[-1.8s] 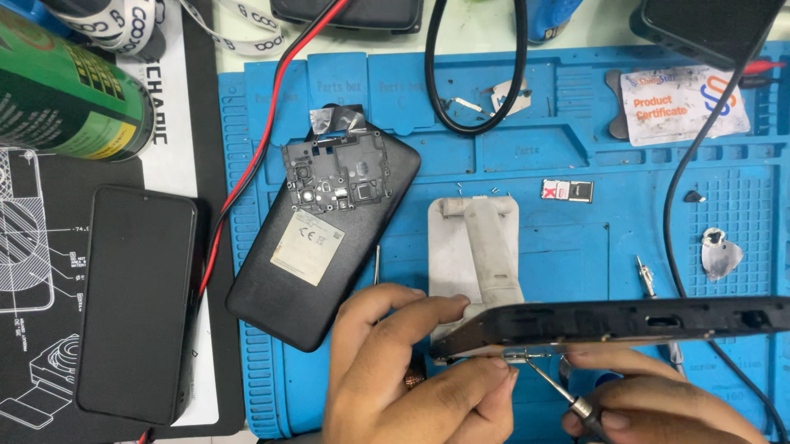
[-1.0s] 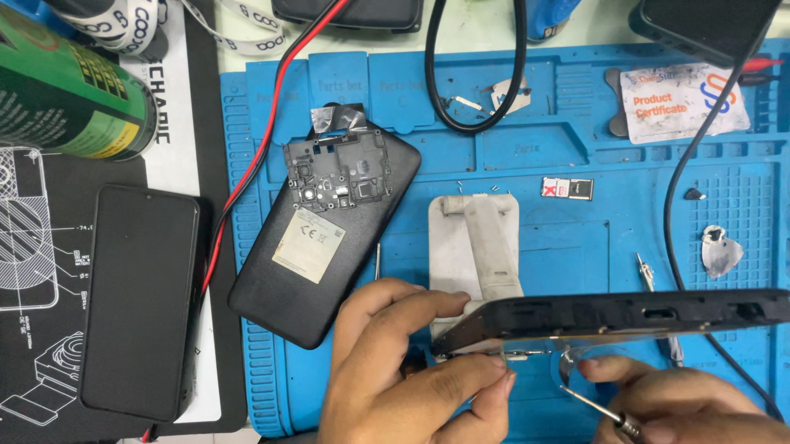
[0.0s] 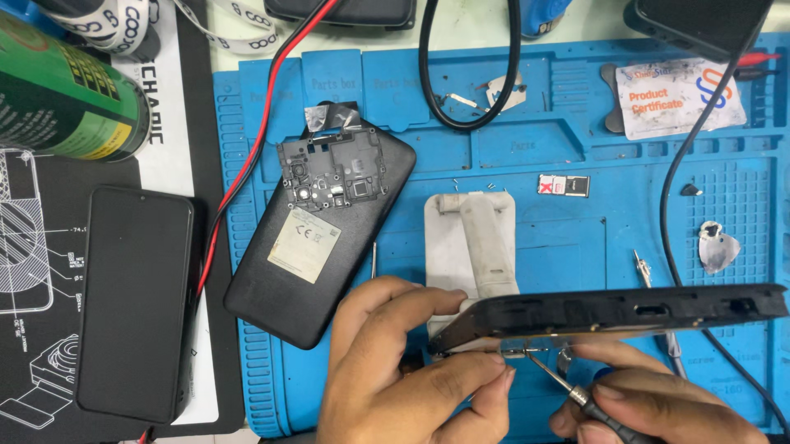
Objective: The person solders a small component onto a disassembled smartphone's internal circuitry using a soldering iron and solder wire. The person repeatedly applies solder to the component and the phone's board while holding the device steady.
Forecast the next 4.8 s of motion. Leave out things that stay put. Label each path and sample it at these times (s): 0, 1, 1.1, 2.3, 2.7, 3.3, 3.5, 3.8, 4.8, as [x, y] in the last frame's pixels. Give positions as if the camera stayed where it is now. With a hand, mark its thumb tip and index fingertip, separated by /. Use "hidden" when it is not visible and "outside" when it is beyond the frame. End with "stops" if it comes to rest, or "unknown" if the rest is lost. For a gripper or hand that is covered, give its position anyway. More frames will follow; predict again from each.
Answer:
right hand: [592, 421]/[599, 386] [627, 401]/[609, 379] [624, 408]/[607, 383] [623, 406]/[603, 385] [611, 429]/[602, 396] [610, 420]/[596, 389] [601, 427]/[599, 393] [604, 429]/[601, 396] [604, 420]/[596, 401]

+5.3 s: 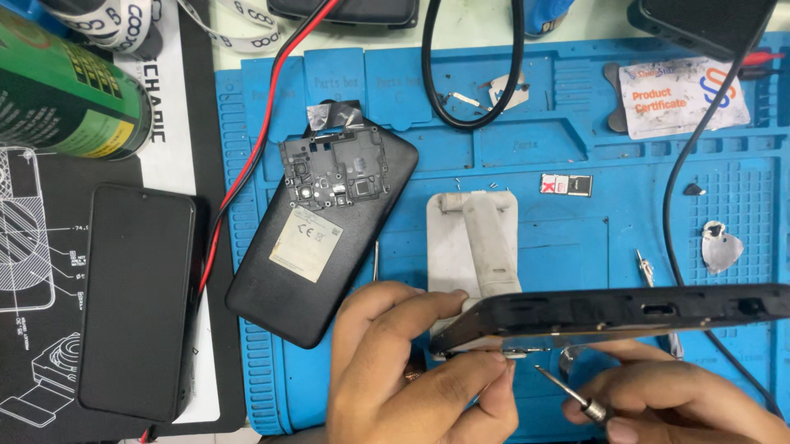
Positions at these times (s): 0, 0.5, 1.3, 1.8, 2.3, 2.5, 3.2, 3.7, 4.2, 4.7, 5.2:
black soldering iron: [594, 409] [774, 431] hidden hidden hidden hidden [626, 436] outside outside stops
tiny piece of thin wire: [515, 355] [492, 349] hidden hidden hidden hidden hidden [428, 412] [434, 410] stops
left hand: [508, 372]/[492, 357] [477, 367]/[472, 344] [453, 326]/[448, 314] [454, 338]/[449, 325] [445, 386]/[432, 378] [466, 433]/[456, 420] outside [415, 424]/[406, 413] [421, 419]/[411, 410] [423, 421]/[413, 412] [426, 421]/[416, 413]
right hand: [626, 420]/[625, 405] outside outside outside outside outside/[699, 419] outside [578, 440]/[592, 424] [594, 443]/[601, 432] outside/[603, 429] [608, 442]/[612, 429]

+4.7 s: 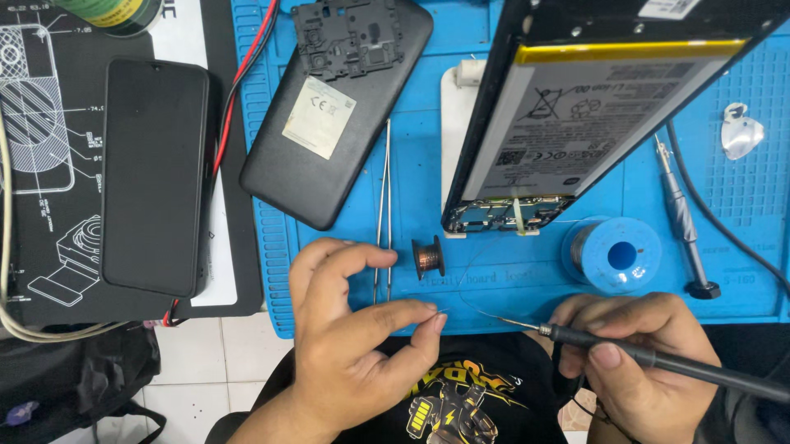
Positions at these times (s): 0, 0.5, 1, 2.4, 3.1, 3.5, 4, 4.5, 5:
black soldering iron: [642, 355] [647, 353] [644, 356] [629, 350] [639, 349] [627, 341] [617, 337] stops
tiny piece of thin wire: [447, 311] [450, 310] [450, 310] [449, 303] [458, 300] stops
left hand: [434, 322]/[424, 309] [437, 322]/[427, 309] [439, 324]/[430, 310] [446, 314]/[435, 302] [451, 309]/[440, 298] [451, 313]/[441, 299] [453, 318]/[441, 302] stops
right hand: [605, 348]/[612, 334] [617, 343]/[621, 334] [613, 349]/[620, 331] [578, 336]/[589, 325] [601, 340]/[607, 318] [581, 330]/[594, 314] [573, 327]/[579, 322] [570, 328]/[576, 320] [572, 324]/[576, 315]

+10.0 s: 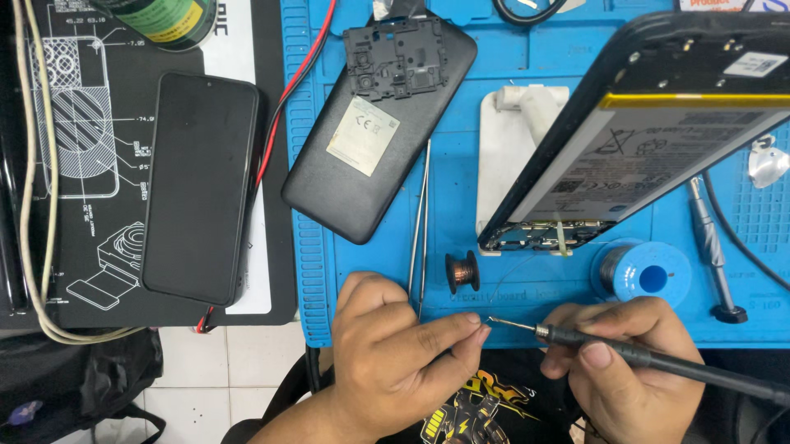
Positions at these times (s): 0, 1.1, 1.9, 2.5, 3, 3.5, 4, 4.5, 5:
black soldering iron: [639, 355] [641, 354] [626, 374] [617, 376] [641, 382] [633, 377] [646, 368] [637, 380] [628, 391]
left hand: [485, 337]/[475, 320] [483, 335]/[472, 320] [480, 332]/[467, 320] [479, 332]/[467, 321] [478, 346]/[470, 337] [481, 345]/[472, 336] [489, 345]/[480, 331] stops
right hand: [595, 340]/[597, 336] [597, 339]/[602, 342] [573, 359]/[599, 343] [561, 361]/[589, 344] [591, 364]/[606, 352] [577, 353]/[596, 345] [603, 348]/[613, 339] [584, 367]/[615, 349] [569, 379]/[588, 368]

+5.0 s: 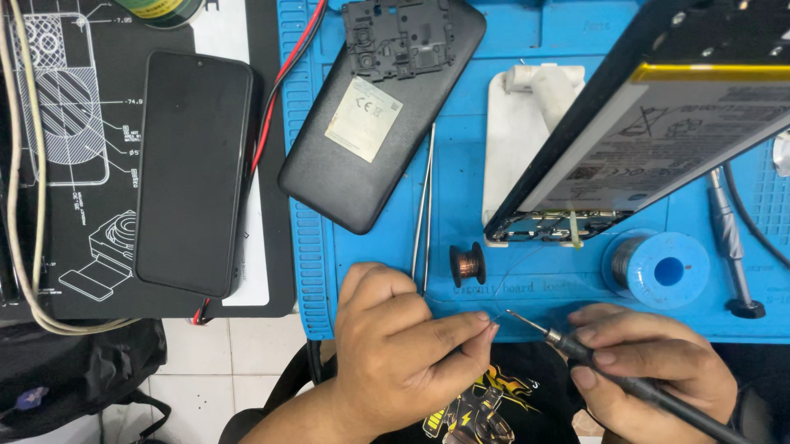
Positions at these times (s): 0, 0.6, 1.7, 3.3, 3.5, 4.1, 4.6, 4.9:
black soldering iron: [636, 386] [631, 389] [631, 389] hidden hidden [720, 329] [746, 286] outside
tiny piece of thin wire: [497, 318] [497, 318] [494, 319] hidden hidden [606, 352] [579, 305] [541, 259]
left hand: [492, 334]/[483, 322] [491, 335]/[483, 323] [482, 332]/[472, 323] [474, 329]/[469, 305] [518, 326]/[519, 305] [566, 371]/[590, 357] [547, 323]/[559, 301] [517, 281]/[518, 253]
right hand: [574, 372]/[594, 362] [565, 377]/[586, 368] [557, 375]/[585, 362] unknown

